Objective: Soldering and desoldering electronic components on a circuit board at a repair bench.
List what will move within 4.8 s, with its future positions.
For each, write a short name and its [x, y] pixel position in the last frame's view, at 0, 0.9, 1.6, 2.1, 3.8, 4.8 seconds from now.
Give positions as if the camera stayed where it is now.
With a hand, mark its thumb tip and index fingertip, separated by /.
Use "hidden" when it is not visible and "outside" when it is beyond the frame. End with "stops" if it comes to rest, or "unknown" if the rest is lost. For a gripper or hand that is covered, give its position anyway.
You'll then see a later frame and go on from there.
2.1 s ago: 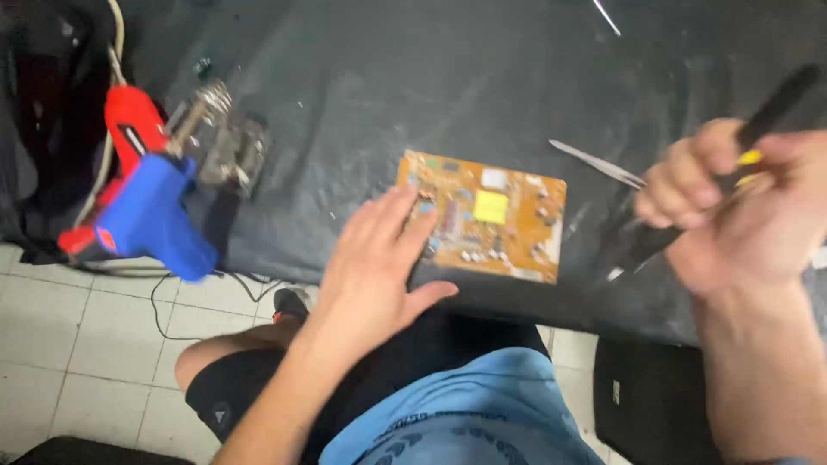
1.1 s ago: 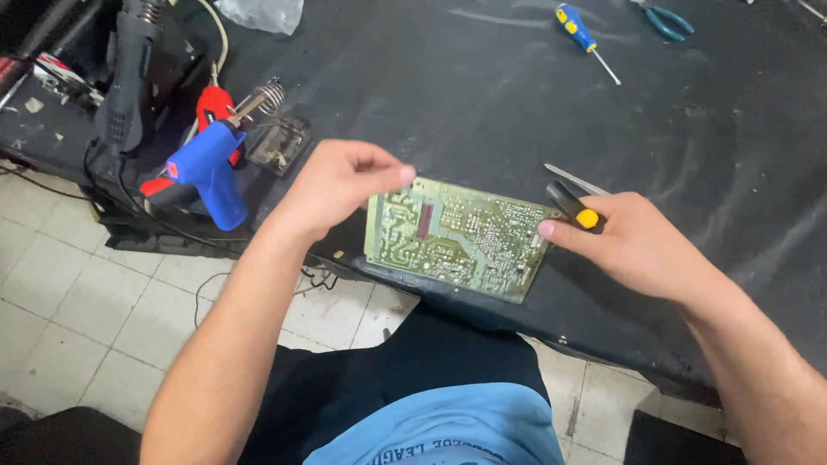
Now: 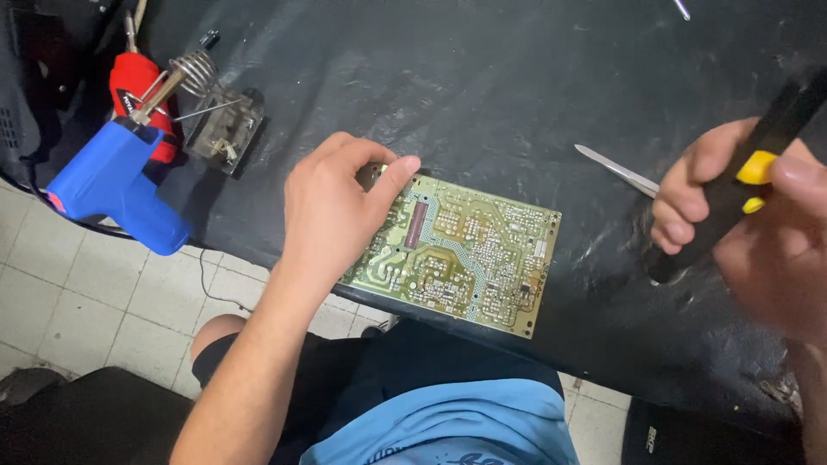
printed circuit board: [452, 251] [457, 363] [462, 279] [456, 252] stops
black and yellow desoldering pump: [739, 181] [773, 234] [813, 232] [746, 162] hidden [615, 111]
blue soldering gun: [114, 171] [114, 171] [114, 171] [114, 171] [72, 461] [410, 361]
left hand: [414, 162]/[395, 172] [380, 445]/[337, 374] [398, 260]/[336, 266] [432, 157]/[383, 182] [144, 451]/[67, 419] [435, 383]/[402, 357]
right hand: [773, 158]/[701, 182] [826, 231]/[778, 190] outside/[803, 186] [819, 115]/[726, 123] unknown

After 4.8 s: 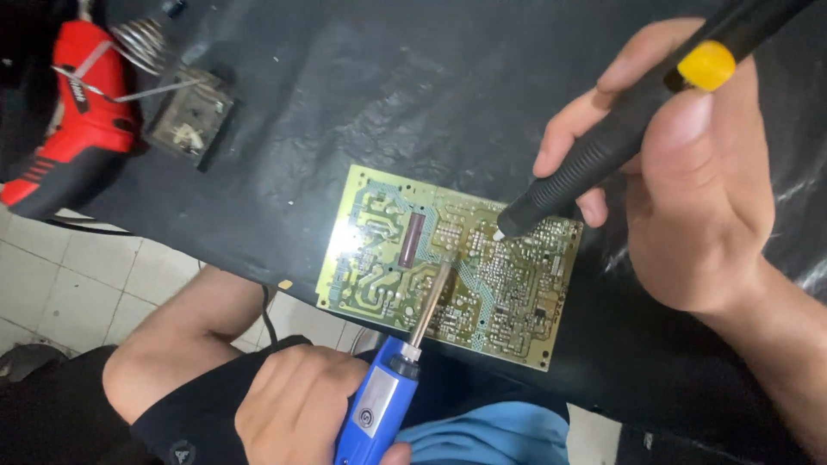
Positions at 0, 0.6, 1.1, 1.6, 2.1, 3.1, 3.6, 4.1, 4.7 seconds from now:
black and yellow desoldering pump: [642, 106] [632, 106] [638, 113] [654, 115] [690, 122] [613, 135] [615, 131] stops
blue soldering gun: [380, 403] [378, 389] [376, 378] [325, 435] [337, 457] [349, 336] [316, 239] [315, 233] [308, 234]
left hand: [407, 434]/[376, 385] [414, 429]/[383, 373] [390, 403]/[380, 369] outside/[337, 357] outside/[352, 384] [360, 356]/[363, 355] [307, 210]/[306, 287] [307, 199]/[303, 266] [299, 197]/[309, 265]
right hand: [683, 99]/[618, 84] [669, 94]/[612, 80] [672, 113]/[611, 94] [728, 90]/[646, 70] [764, 111]/[666, 85] [643, 133]/[585, 134] [628, 144]/[577, 135] [624, 151]/[575, 136] [622, 150]/[573, 134]

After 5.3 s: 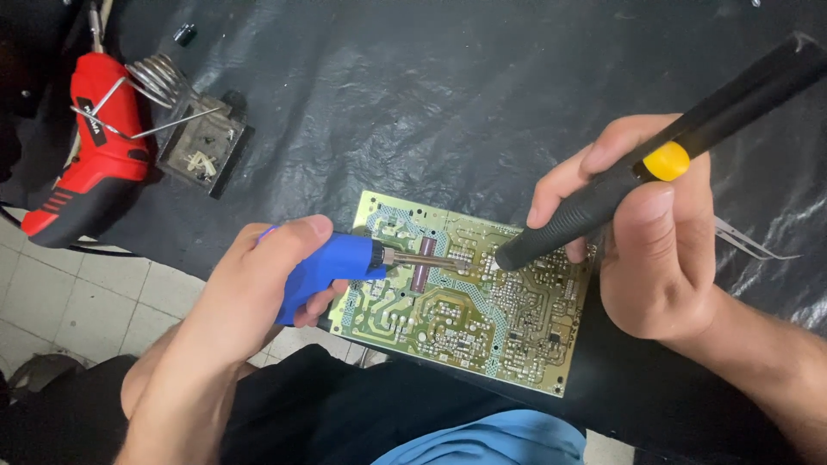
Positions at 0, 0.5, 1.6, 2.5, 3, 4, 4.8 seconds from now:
black and yellow desoldering pump: [643, 163] [644, 163] [639, 163] [626, 175] [650, 119] [500, 100] [485, 143]
blue soldering gun: [333, 261] [332, 260] [336, 224] [336, 246] [309, 262] [337, 235] [344, 240]
left hand: [329, 221]/[322, 285] [327, 219]/[314, 288] [345, 176]/[334, 255] [336, 200]/[318, 285] [304, 223]/[291, 304] [340, 193]/[342, 263] [349, 210]/[336, 279]
right hand: [654, 188]/[599, 167] [648, 192]/[598, 165] [636, 197]/[593, 164] [640, 174]/[609, 160] [675, 96]/[644, 96] [470, 118]/[505, 81] [464, 20]/[506, 0]

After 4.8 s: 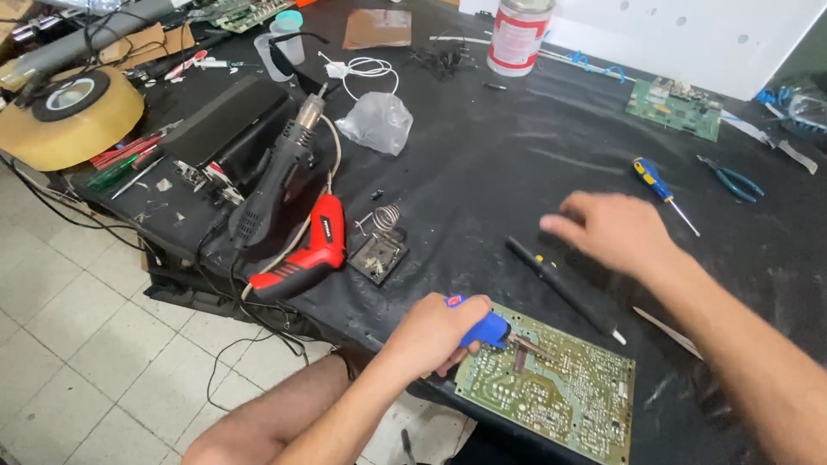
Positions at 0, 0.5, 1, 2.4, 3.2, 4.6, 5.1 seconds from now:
thin piece of solder wire: hidden hidden hidden [708, 259] [620, 347] [604, 352] [603, 348]
left hand: [491, 308]/[472, 353] [487, 313]/[452, 348] unknown
right hand: [546, 220]/[564, 214] [555, 90]/[556, 86] [562, 89]/[565, 91] [706, 228]/[711, 244] [617, 353]/[592, 345] [596, 368]/[581, 344] [596, 364]/[584, 343]

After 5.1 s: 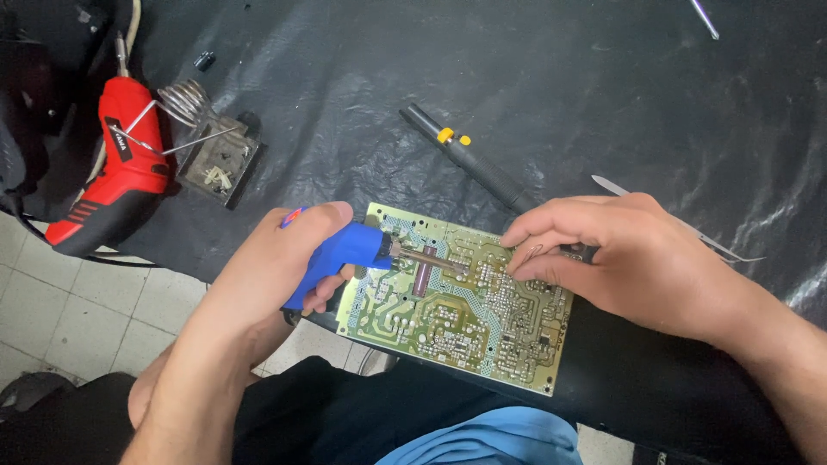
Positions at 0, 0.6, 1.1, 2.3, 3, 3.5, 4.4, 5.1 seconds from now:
thin piece of solder wire: [534, 252] [534, 254] [534, 254] [530, 254] [529, 254] [530, 254] [565, 194] [533, 265]
right hand: [523, 274]/[507, 248] [523, 274]/[508, 252] [523, 273]/[511, 255] [523, 276]/[511, 263] [523, 276]/[511, 264] [519, 280]/[512, 266] [545, 215]/[548, 200] [526, 282]/[516, 282]

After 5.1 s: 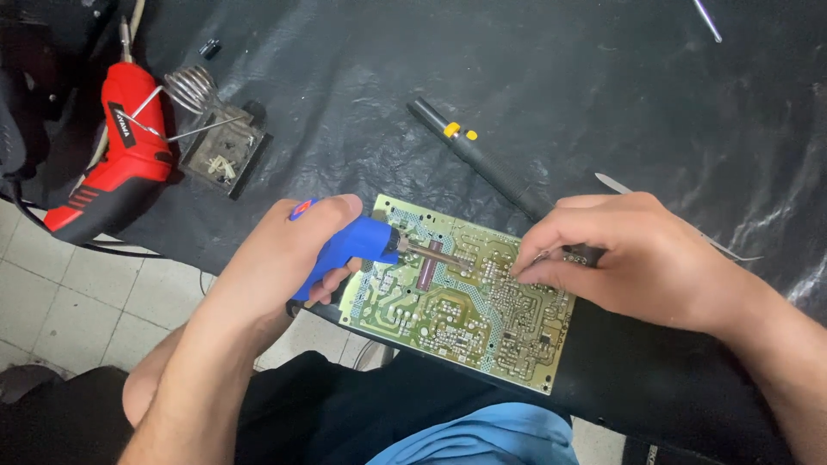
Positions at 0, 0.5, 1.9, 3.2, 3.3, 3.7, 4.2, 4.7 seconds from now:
black and yellow desoldering pump: [482, 160] [482, 160] [606, 111] [672, 175] [685, 212] [664, 291] [643, 301] [632, 336]
thin piece of solder wire: [538, 260] [531, 255] hidden [607, 130] stops
right hand: [530, 276]/[520, 276] [526, 276]/[515, 271] [570, 82]/[572, 60] [622, 189]/[641, 155] [646, 211]/[669, 187] [651, 290]/[662, 264] [631, 303]/[641, 281] [642, 339]/[648, 311]

